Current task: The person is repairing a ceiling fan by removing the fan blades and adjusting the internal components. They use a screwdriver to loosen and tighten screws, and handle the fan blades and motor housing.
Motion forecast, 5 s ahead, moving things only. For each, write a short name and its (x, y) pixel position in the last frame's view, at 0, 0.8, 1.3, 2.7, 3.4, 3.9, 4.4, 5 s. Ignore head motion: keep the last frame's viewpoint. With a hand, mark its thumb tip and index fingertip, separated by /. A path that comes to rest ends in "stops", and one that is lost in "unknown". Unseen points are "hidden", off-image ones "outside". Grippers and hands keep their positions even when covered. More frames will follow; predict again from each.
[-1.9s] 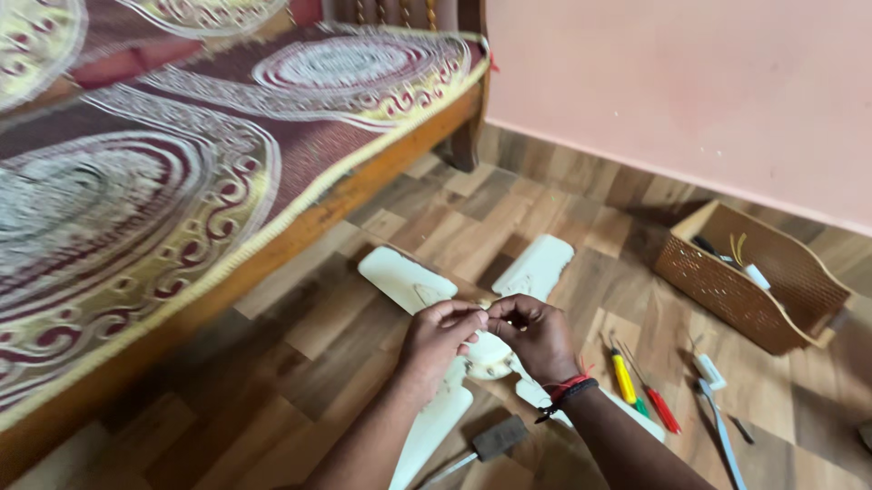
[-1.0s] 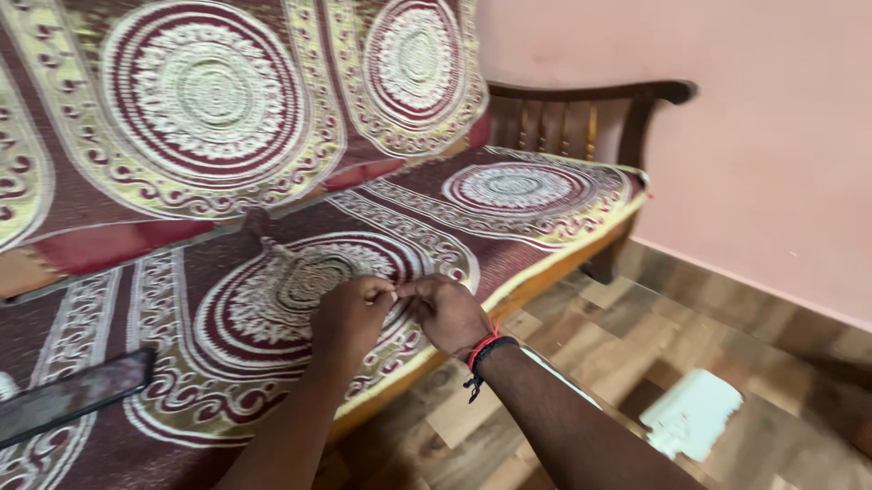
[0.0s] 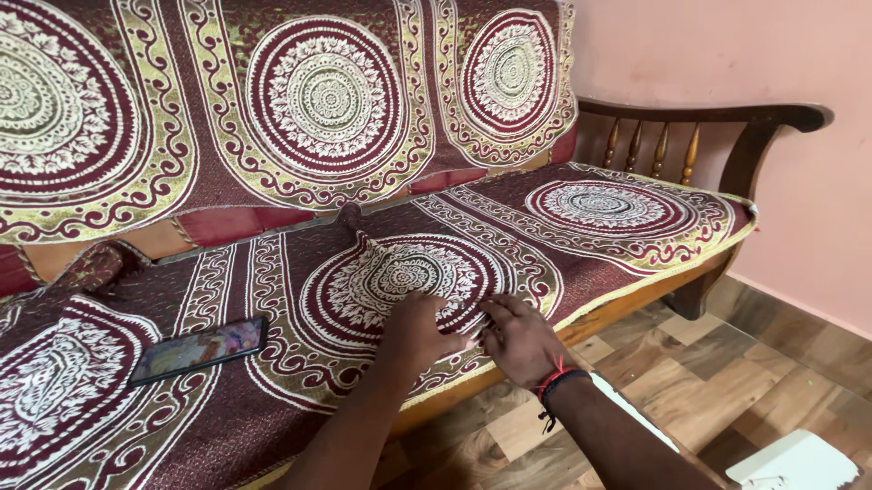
small metal screw: (564, 368) outside outside hidden hidden (480, 275) hidden hidden
left hand: (469, 349)/(444, 310) outside outside (498, 286)/(493, 277) (539, 304)/(534, 294) (472, 270)/(469, 260) (497, 261)/(493, 256) (471, 275)/(471, 274)
right hand: (486, 332)/(486, 300) outside outside (472, 283)/(470, 258) (475, 280)/(480, 258) (473, 281)/(477, 267) (523, 298)/(512, 287) (474, 313)/(476, 305)

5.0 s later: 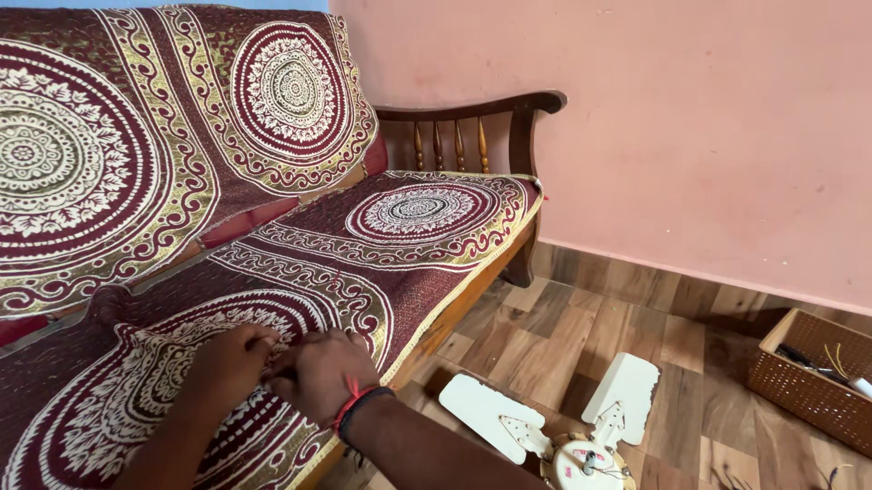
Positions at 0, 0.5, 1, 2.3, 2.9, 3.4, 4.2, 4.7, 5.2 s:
black-handled screwdriver: outside outside outside outside outside (713, 479) (685, 462) stops
left hand: (274, 335)/(277, 331) (286, 353)/(288, 329) (272, 366)/(269, 360) outside outside outside outside outside outside
right hand: (276, 389)/(280, 376) (306, 350)/(315, 332) (406, 392)/(404, 352) outside outside/(741, 465) (707, 485)/(713, 449) (676, 476)/(669, 427) (655, 461)/(653, 433) (678, 468)/(662, 424)

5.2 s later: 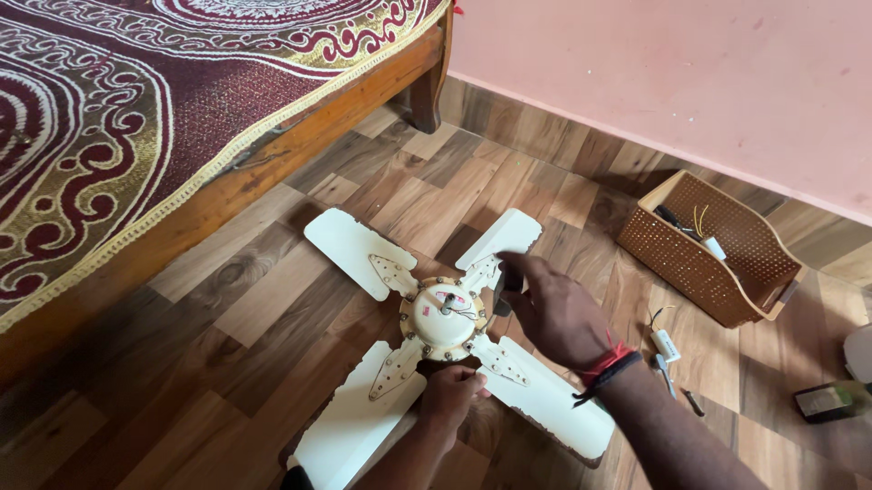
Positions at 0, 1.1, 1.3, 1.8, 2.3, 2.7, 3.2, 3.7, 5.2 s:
black-handled screwdriver: (507, 283) (500, 293) (500, 297) (506, 297) (503, 300) (518, 307) (537, 381) (476, 406) (476, 406)
left hand: (484, 375)/(487, 380) (482, 377)/(484, 379) (483, 376)/(485, 378) (483, 375)/(485, 377) (482, 376)/(485, 376) (483, 374)/(485, 374) (470, 358)/(481, 380) (478, 378)/(485, 382) (475, 378)/(482, 382)
right hand: (506, 295)/(502, 255) (511, 293)/(495, 265) (511, 288)/(500, 269) (498, 285)/(510, 264) (515, 298)/(483, 263) (506, 283)/(532, 254) (537, 324)/(529, 319) (480, 338)/(483, 324) (482, 372)/(496, 369)

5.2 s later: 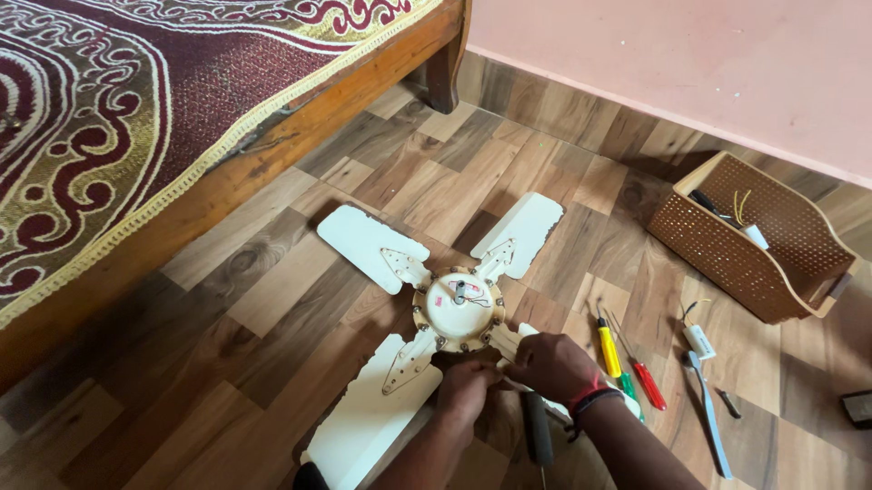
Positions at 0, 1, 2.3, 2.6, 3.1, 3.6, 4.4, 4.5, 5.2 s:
left hand: (497, 371)/(504, 374) (499, 371)/(505, 378) (499, 371)/(505, 378) (499, 371)/(505, 377) (500, 369)/(504, 376) (501, 368)/(505, 375) (501, 375)/(504, 382) (501, 374)/(505, 380) (489, 339)/(499, 325)
right hand: (507, 365)/(521, 363) (501, 320)/(497, 312) (496, 326)/(501, 317) (496, 327)/(502, 313) (502, 324)/(496, 310) (494, 324)/(498, 312) (506, 322)/(504, 314) (508, 319)/(505, 313) (496, 331)/(487, 322)

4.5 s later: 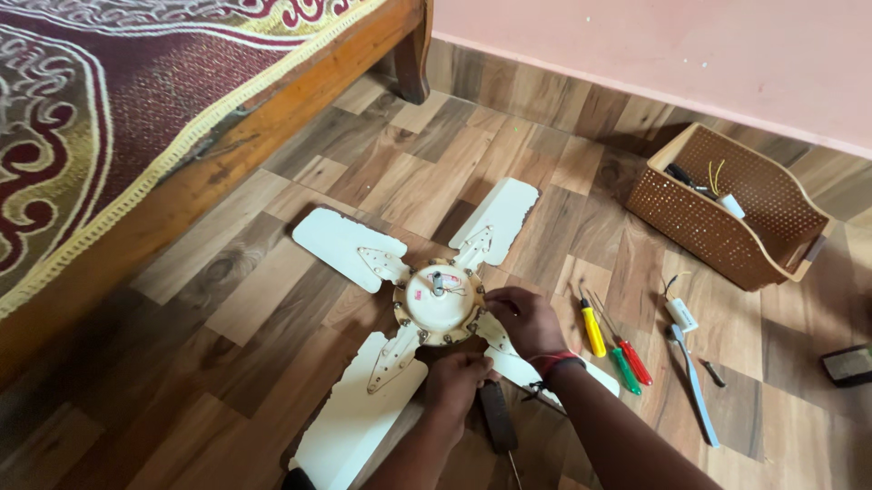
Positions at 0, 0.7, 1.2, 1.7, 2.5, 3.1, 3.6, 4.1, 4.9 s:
small metal screw: (482, 304) (474, 317) (412, 305) (404, 282) (392, 299) (297, 231) (121, 153) hidden hidden
left hand: (489, 361)/(493, 366) (465, 326)/(474, 312) (404, 316)/(407, 299) (386, 301)/(388, 275) (379, 310)/(388, 297) (285, 244)/(294, 228) (81, 184)/(72, 144) (14, 205)/(11, 163) (122, 205)/(106, 164)
right hand: (492, 306)/(489, 300) (476, 319)/(466, 310) (424, 308)/(409, 308) (420, 293)/(421, 283) (412, 301)/(402, 298) (314, 238)/(305, 224) (131, 148)/(143, 148) outside/(3, 102) (98, 166)/(96, 132)

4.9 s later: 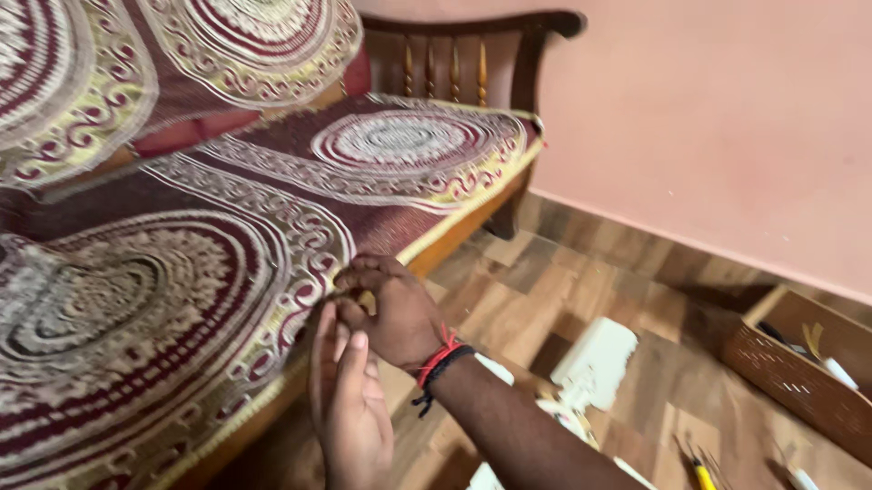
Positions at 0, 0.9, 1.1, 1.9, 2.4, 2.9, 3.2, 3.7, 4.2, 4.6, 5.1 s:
white ceiling fan: (561, 422) (561, 422) (561, 422) (561, 449) (557, 445) (561, 450) stops
white fan blade: outside outside outside outside outside outside outside outside outside (637, 484) (617, 400)
left hand: (358, 338)/(338, 301) outside/(585, 487) outside/(558, 484) outside/(513, 472) outside/(522, 475) outside/(525, 479) outside/(539, 484) outside/(540, 489) outside stops
right hand: (343, 305)/(343, 279) outside/(592, 486) outside outside/(612, 486) (668, 484)/(685, 445) outside/(643, 465) outside outside/(662, 480) outside/(647, 486) outside/(659, 488) outside

